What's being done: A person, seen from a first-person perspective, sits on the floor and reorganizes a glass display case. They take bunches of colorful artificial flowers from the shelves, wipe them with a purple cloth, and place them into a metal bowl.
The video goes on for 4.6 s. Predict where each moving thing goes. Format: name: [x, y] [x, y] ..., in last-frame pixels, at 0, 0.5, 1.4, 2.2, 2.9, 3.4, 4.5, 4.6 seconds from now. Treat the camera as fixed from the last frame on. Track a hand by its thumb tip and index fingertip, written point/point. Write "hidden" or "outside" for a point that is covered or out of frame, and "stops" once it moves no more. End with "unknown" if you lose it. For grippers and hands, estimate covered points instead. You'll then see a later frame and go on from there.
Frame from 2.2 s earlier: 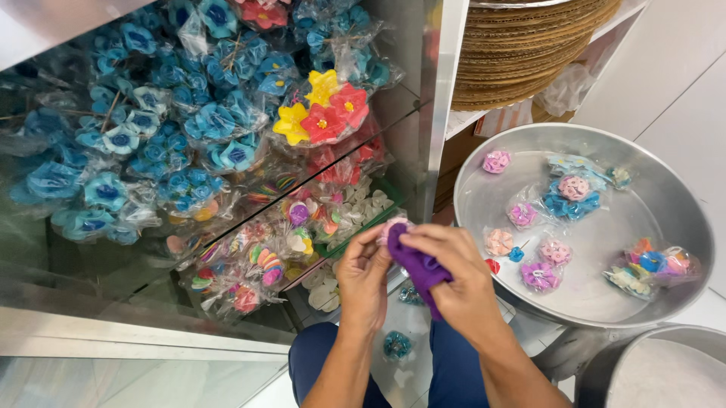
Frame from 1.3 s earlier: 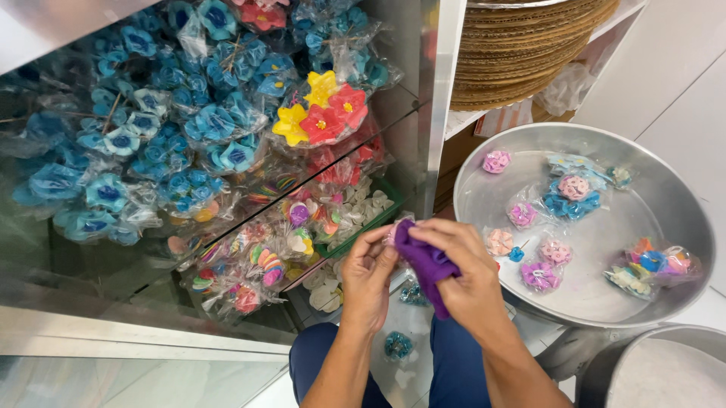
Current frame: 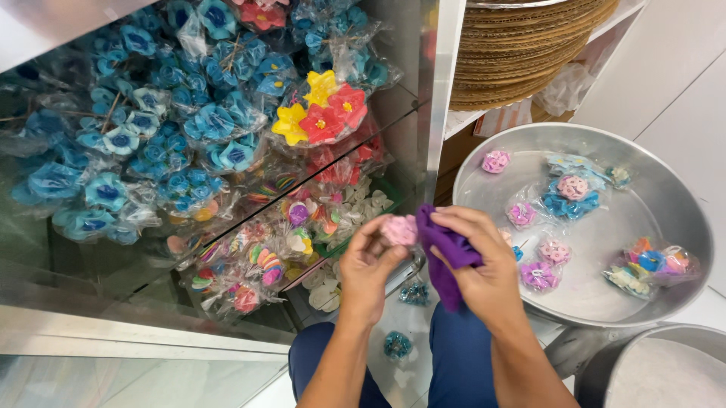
purple cloth: [445, 252] [418, 254] [434, 251] [423, 225] [408, 180] [406, 177] [438, 217] [451, 223]
wrapped pink flower bunch: [398, 230] [398, 232] [399, 236] [387, 196] [385, 89] [388, 80] [389, 81] [392, 85]
left hand: [409, 247]/[388, 215] [402, 248]/[400, 225] [413, 251]/[399, 226] [393, 212]/[383, 186] [382, 107]/[375, 77] [372, 91]/[379, 75] [372, 95]/[376, 89] [374, 104]/[380, 97]
right hand: [429, 244]/[432, 218] [424, 255]/[407, 233] [431, 247]/[421, 223] [415, 218]/[413, 191] [399, 157]/[405, 122] [397, 153]/[405, 118] [429, 194]/[436, 163] [444, 201]/[452, 170]

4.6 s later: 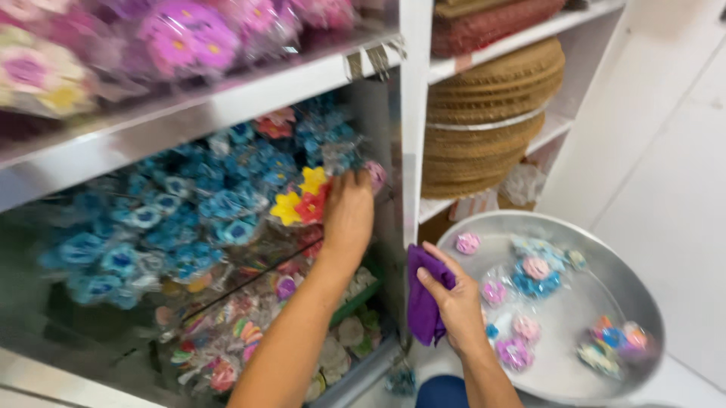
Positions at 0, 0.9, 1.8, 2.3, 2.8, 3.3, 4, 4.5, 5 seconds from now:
purple cloth: [427, 292] [536, 299] [494, 301] [440, 316] [388, 343] [392, 338] [396, 340] [404, 334] [390, 337]
wrapped peach flower bunch: [474, 313] [479, 320] [457, 284] [422, 303] [385, 306] [375, 321] [374, 323] [381, 328] [372, 325]
left hand: [359, 190]/[364, 184] [478, 315]/[482, 303] [453, 279]/[451, 265] [421, 311]/[420, 296] [377, 322]/[371, 302] [375, 330]/[370, 311] [370, 332]/[366, 315] [381, 337]/[376, 321] [373, 332]/[372, 314]
right hand: [418, 272]/[425, 245] [536, 284]/[561, 268] [491, 287]/[508, 267] [432, 306]/[443, 283] [376, 342]/[375, 322] [384, 327]/[383, 302] [393, 316]/[392, 294] [398, 310]/[396, 290] [386, 330]/[376, 308]

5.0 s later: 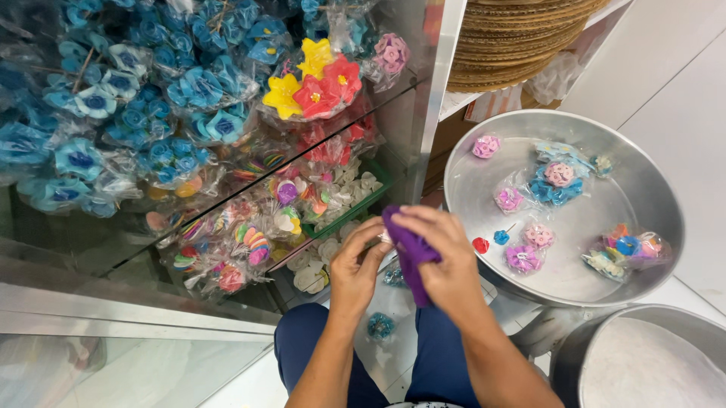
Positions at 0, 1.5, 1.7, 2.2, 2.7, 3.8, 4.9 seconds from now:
purple cloth: [410, 249] [405, 257] [416, 244] [419, 250] [410, 254] [421, 245] [421, 259]
wrapped peach flower bunch: [386, 236] [372, 223] [385, 231] [386, 226] [376, 225] [387, 232] [385, 228]
left hand: [388, 242]/[387, 224] [368, 233]/[364, 224] [378, 243]/[374, 229] [387, 238]/[378, 228] [380, 237]/[371, 210] [382, 239]/[373, 217] [384, 238]/[378, 210]
right hand: [404, 241]/[396, 218] [396, 247]/[395, 223] [411, 228]/[411, 204] [409, 237]/[410, 212] [399, 249]/[396, 226] [412, 231]/[414, 208] [414, 240]/[413, 216]

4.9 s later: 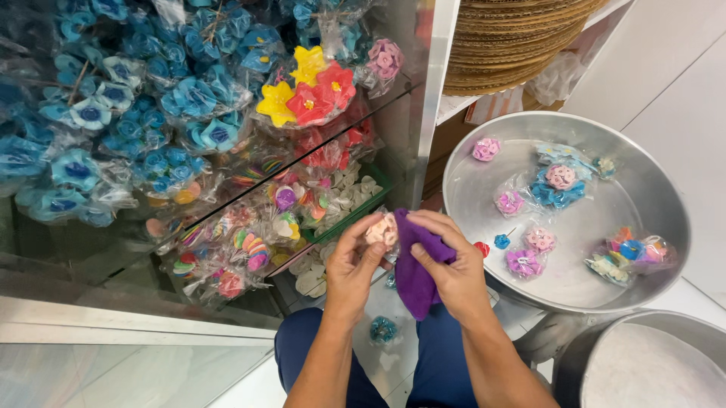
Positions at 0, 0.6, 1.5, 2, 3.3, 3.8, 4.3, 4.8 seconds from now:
purple cloth: [417, 263] [426, 257] [421, 261] [411, 263] [393, 252] [392, 221] [388, 153] [387, 151]
wrapped peach flower bunch: [382, 231] [396, 239] [380, 231] [382, 227] [361, 225] [360, 185] [366, 68] [373, 28]
left hand: [382, 241]/[375, 213] [382, 245]/[390, 223] [371, 239]/[367, 217] [376, 241]/[370, 218] [353, 230]/[354, 208] [361, 207]/[352, 173] [365, 96]/[350, 72] [366, 41]/[370, 37]
right hand: [411, 243]/[409, 219] [420, 234]/[419, 210] [408, 251]/[403, 230] [413, 259]/[393, 243] [384, 245]/[375, 221] [384, 206]/[380, 178] [383, 122]/[392, 87] [386, 119]/[395, 90]

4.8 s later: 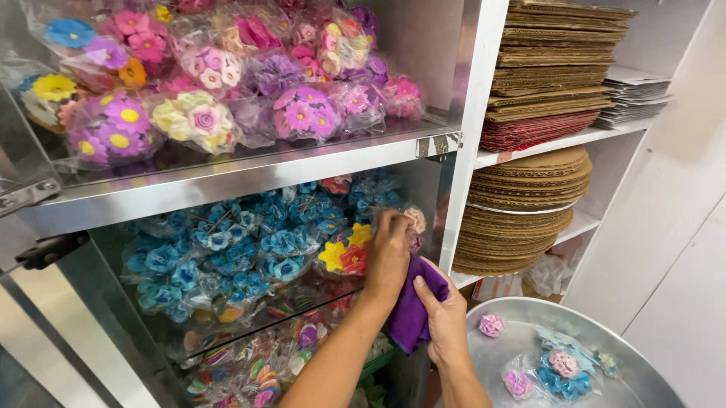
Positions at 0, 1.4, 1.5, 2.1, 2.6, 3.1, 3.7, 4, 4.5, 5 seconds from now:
purple cloth: [413, 304] [541, 390] [557, 394] [594, 407] [552, 402] [448, 401] [425, 400] outside [420, 400] [420, 401]
wrapped pink and lilac flower bunch: [517, 383] [517, 383] [517, 383] [499, 367] [482, 353] [415, 379] [394, 385] [387, 370] [392, 387] [392, 392]
left hand: [407, 227]/[410, 226] [486, 341]/[499, 337] [491, 361]/[506, 355] [512, 400]/[518, 406] [488, 374]/[489, 340] [420, 401]/[415, 367] [398, 403]/[396, 371] [388, 393]/[384, 358] [397, 405]/[393, 370] [396, 406]/[396, 376]
right hand: [415, 279]/[423, 260] [553, 370]/[576, 360] [574, 376]/[599, 369] [630, 401]/outside [570, 390]/[596, 378] [438, 398]/[446, 365] [420, 389]/[422, 362] outside/[398, 382] [414, 390]/[417, 362] [414, 390]/[413, 363]

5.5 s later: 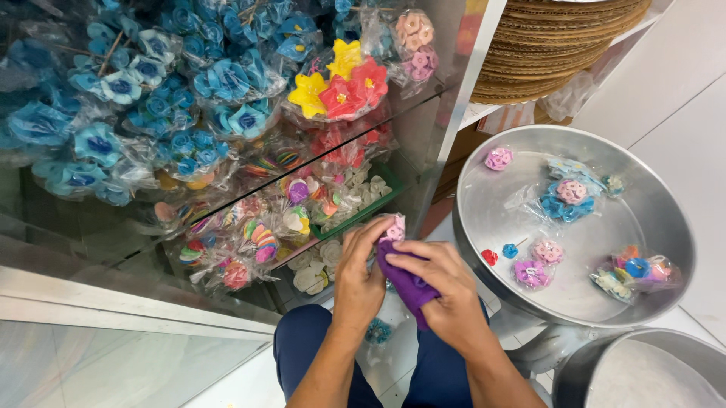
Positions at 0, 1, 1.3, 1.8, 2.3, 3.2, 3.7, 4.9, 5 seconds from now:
purple cloth: [408, 281] [414, 266] [427, 253] [415, 269] [441, 259] [443, 265] [470, 245] [450, 258] [451, 258]
wrapped pink and lilac flower bunch: [392, 228] [391, 229] [394, 246] [386, 235] [411, 208] [423, 204] [429, 218] [425, 208] [429, 211]
left hand: [386, 252]/[392, 220] [394, 258]/[392, 221] [391, 263]/[392, 222] [397, 254]/[386, 221] [412, 223]/[401, 188] [419, 221]/[411, 190] [430, 236]/[421, 204] [414, 220]/[400, 190] [423, 229]/[419, 196]
right hand: [410, 273]/[389, 260] [410, 260]/[401, 241] [419, 241]/[417, 216] [409, 261]/[404, 239] [429, 247]/[432, 225] [438, 256]/[433, 235] [462, 233]/[472, 206] [438, 252]/[447, 227] [442, 253]/[445, 233]

